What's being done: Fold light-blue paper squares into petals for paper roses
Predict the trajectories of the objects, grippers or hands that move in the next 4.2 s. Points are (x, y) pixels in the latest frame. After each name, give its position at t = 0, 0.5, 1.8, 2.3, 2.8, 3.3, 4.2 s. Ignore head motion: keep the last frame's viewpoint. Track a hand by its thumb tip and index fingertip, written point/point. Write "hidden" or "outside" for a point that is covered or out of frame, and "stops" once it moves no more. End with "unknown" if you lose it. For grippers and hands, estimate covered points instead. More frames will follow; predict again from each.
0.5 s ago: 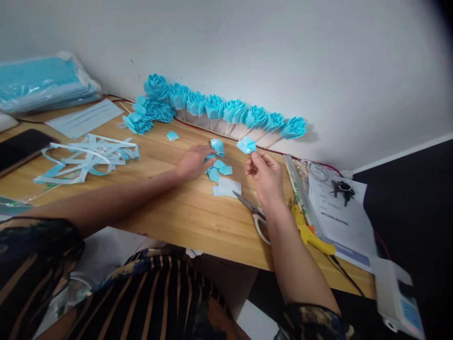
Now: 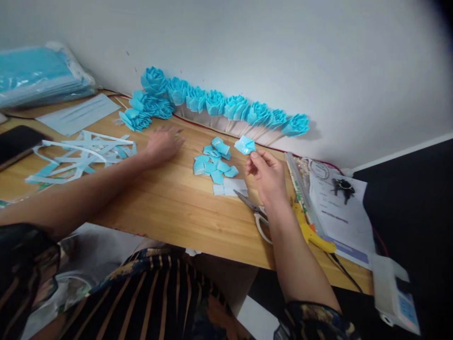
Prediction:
light-blue paper square: (244, 145) (226, 161) (219, 170) (224, 167) (224, 167) (214, 152) (204, 147)
left hand: (185, 138)/(184, 130) (221, 156)/(225, 159) (215, 165)/(213, 168) (199, 146)/(197, 150) (178, 136)/(177, 144) unknown
right hand: (250, 153)/(250, 160) (232, 163)/(230, 168) (225, 168)/(224, 174) (233, 161)/(226, 166) (234, 161)/(228, 165) (221, 152)/(217, 152) (208, 145)/(206, 150)

